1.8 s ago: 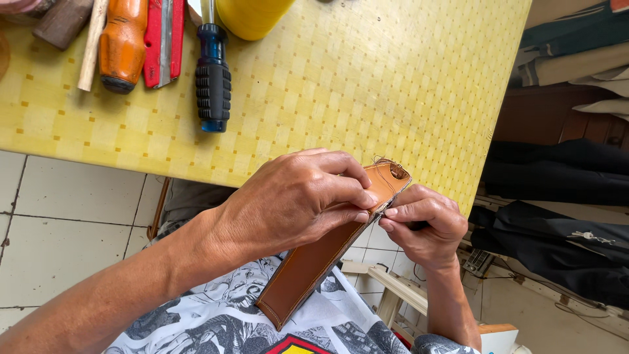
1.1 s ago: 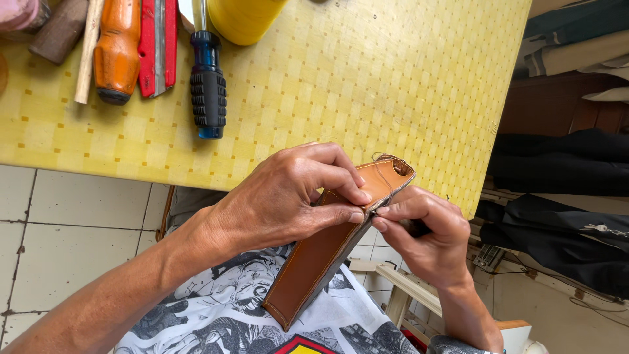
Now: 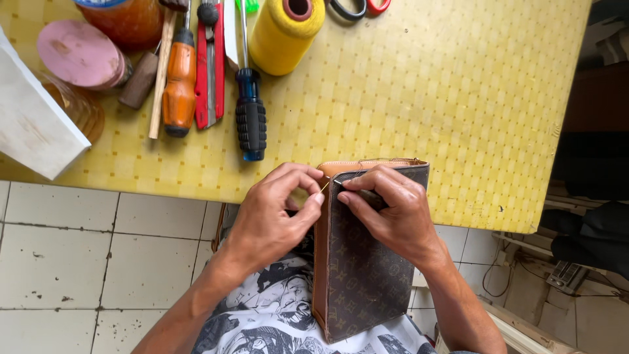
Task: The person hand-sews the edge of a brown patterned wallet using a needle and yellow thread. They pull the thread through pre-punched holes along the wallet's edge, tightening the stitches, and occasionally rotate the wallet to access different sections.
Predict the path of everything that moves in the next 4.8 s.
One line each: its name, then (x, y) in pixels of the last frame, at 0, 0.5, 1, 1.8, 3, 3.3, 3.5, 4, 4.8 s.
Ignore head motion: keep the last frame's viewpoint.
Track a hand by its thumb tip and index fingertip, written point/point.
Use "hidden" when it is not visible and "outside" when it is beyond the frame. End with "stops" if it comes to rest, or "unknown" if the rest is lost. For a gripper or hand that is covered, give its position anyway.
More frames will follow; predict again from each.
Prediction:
sewing awl needle: (362, 194) (362, 195) (346, 184) (352, 182) (386, 180) (395, 179) (385, 201) (431, 217) (377, 197)
yellow thread: (323, 187) (324, 183) (326, 180) (331, 182) (355, 169) (359, 169) (348, 179) stops
thin brown thread: (378, 161) (378, 161) (378, 161) (378, 161) (378, 161) (378, 161) (378, 161) (382, 198) (376, 152)
left hand: (321, 198)/(318, 200) (315, 175)/(318, 173) (318, 188)/(322, 180) (323, 178)/(328, 181) (325, 176)/(329, 176) (325, 170)/(333, 170) (321, 165)/(330, 164) (314, 158)/(323, 157) (320, 157)/(325, 156)
right hand: (344, 194)/(346, 189) (348, 200)/(353, 167) (338, 193)/(336, 169) (338, 188)/(352, 158) (373, 175)/(363, 159) (380, 180)/(372, 171) (375, 198)/(371, 190) (417, 212)/(418, 205) (362, 188)/(366, 188)

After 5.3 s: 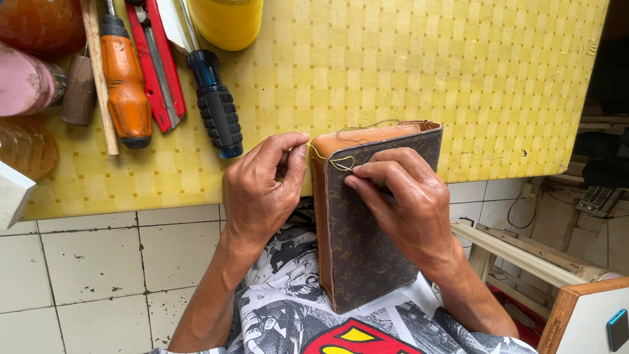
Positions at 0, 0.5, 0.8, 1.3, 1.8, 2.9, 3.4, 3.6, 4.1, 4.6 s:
sewing awl needle: (374, 181) (442, 195) (416, 187) (375, 175) (372, 179) (358, 162) (407, 165) (455, 183) (544, 218) (380, 164)
yellow thread: (332, 160) (336, 165) (334, 172) (363, 177) (351, 170) (333, 132) (454, 245) stops
thin brown thread: (359, 131) (396, 173) (409, 175) (428, 179) (424, 178) (408, 138) (384, 163) (401, 177) (407, 183) hidden
left hand: (300, 141)/(306, 139) (287, 170)/(297, 165) (290, 209)/(294, 213) (280, 149)/(292, 163) (297, 150)/(299, 162) (314, 138)/(307, 160) (306, 184)/(293, 158) (251, 221)/(241, 216) (351, 172)/(348, 139) (343, 167)/(340, 135)
right hand: (352, 175)/(356, 173) (407, 187)/(412, 183) unknown

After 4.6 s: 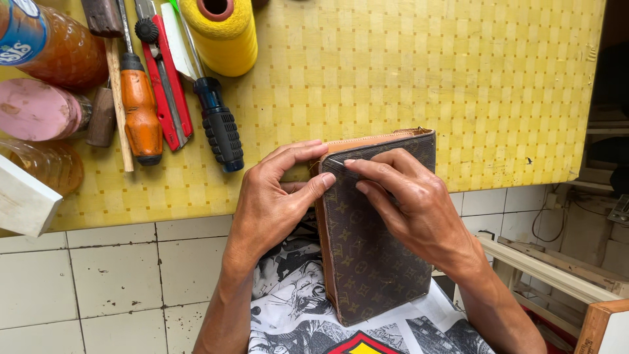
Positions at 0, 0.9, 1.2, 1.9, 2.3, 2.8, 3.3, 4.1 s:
brown patterned wallet: (376, 226) (375, 224) (377, 227) (396, 247) (392, 244) (385, 246) (375, 244) (372, 242)
sewing awl needle: (366, 174) (348, 168) (370, 189) (471, 268) (476, 265) (467, 249) (443, 228) (430, 218)
left hand: (331, 177)/(327, 148) (329, 180)/(330, 147) (334, 189)/(347, 170) (445, 267)/(449, 236) (440, 263)/(445, 232) (425, 252)/(430, 228) (389, 233)/(393, 211) (370, 222)/(373, 206)
right hand: (362, 185)/(348, 162) (363, 184)/(345, 164) (387, 201)/(368, 182) (477, 270)/(461, 250) (460, 262)/(458, 249) (443, 244)/(445, 235) (413, 226)/(415, 214) (404, 219)/(407, 207)

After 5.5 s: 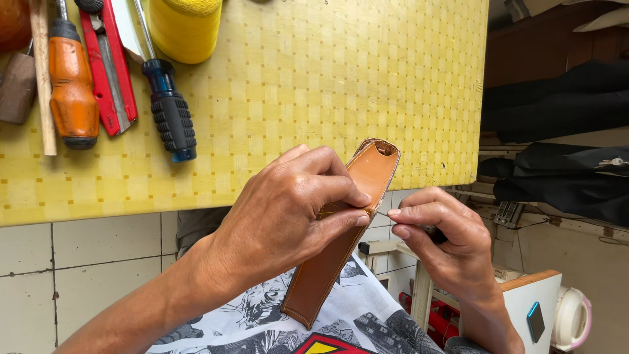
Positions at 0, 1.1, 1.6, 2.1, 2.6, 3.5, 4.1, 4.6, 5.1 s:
brown patterned wallet: (337, 236) (335, 228) (308, 193) (296, 159) (297, 186) (337, 201) (322, 266) outside (296, 320)
sewing awl needle: (418, 227) (404, 218) (349, 185) (301, 114) (309, 117) (319, 129) (309, 212) outside (329, 326)
yellow thread: hidden hidden hidden hidden hidden hidden (246, 157) (294, 323) (294, 323)
left hand: (369, 219)/(362, 207) (358, 212)/(355, 199) (302, 178)/(304, 160) (254, 108)/(260, 80) (256, 109)/(254, 93) (267, 123)/(273, 113) (267, 227)/(263, 205) outside outside
right hand: (395, 225)/(391, 216) (379, 216)/(377, 207) (327, 191)/(324, 179) (284, 113)/(290, 102) (299, 118)/(311, 107) (309, 132)/(319, 121) (298, 214)/(309, 205) outside/(329, 352) (323, 335)/(323, 325)

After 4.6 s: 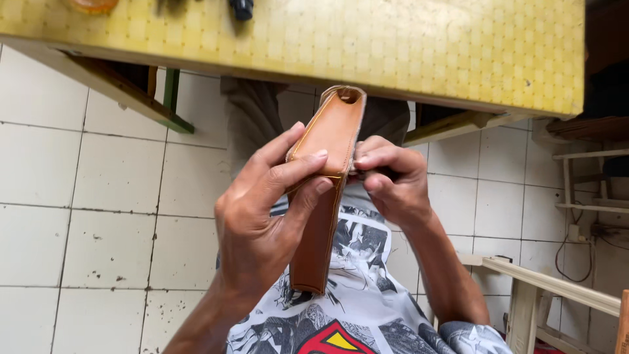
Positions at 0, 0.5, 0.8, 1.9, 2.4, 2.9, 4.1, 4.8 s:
brown patterned wallet: (324, 187) (330, 141) (325, 136) (336, 126) (336, 124) (335, 125) (336, 111) (331, 125)
sewing awl needle: (368, 173) (368, 174) (362, 164) (368, 165) (370, 174) (371, 175) (343, 158) (337, 186)
yellow thread: (332, 177) (332, 177) (332, 177) (336, 177) (341, 184) (347, 184) (323, 148) (303, 181)
left hand: (325, 180)/(321, 157) (328, 182)/(324, 167) (321, 162)/(316, 145) (327, 160)/(328, 149) (336, 166)/(339, 158) (334, 165)/(336, 161) (270, 155)/(265, 173) (305, 167)/(290, 135)
right hand: (372, 185)/(361, 166) (361, 180)/(362, 177) (353, 173)/(353, 172) (352, 172)/(357, 170) (354, 179)/(359, 176) (354, 184)/(360, 177) (315, 152)/(332, 159) (312, 195)/(329, 180)

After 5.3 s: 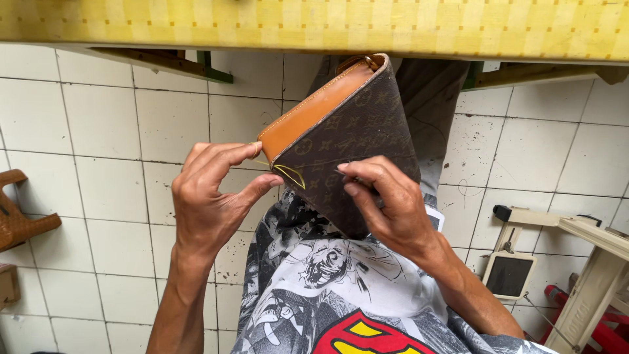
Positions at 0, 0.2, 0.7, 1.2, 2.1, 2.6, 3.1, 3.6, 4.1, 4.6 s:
brown patterned wallet: (346, 140) (344, 135) (336, 132) (334, 130) (332, 131) (343, 138) stops
sewing awl needle: (354, 179) (334, 182) (326, 180) (323, 180) (334, 193) (382, 183) (398, 180) (409, 172) (373, 192) (373, 187)
yellow thread: (286, 174) (289, 168) (287, 169) (286, 168) (287, 172) (324, 186) (334, 190) (333, 184) (324, 190) (321, 189)
left hand: (283, 180)/(258, 148) (283, 178)/(251, 153) (281, 180)/(248, 149) (282, 180)/(251, 149) (284, 181)/(252, 152) (318, 197)/(285, 171) (324, 199)/(290, 171) stops
right hand: (350, 185)/(343, 169) (329, 189)/(328, 176) (317, 182)/(322, 175) (313, 179)/(318, 170) (320, 199)/(328, 186) (361, 185)/(371, 188) (367, 185)/(387, 180) (390, 181)/(389, 172) (352, 190)/(346, 202) (375, 192)/(364, 189)

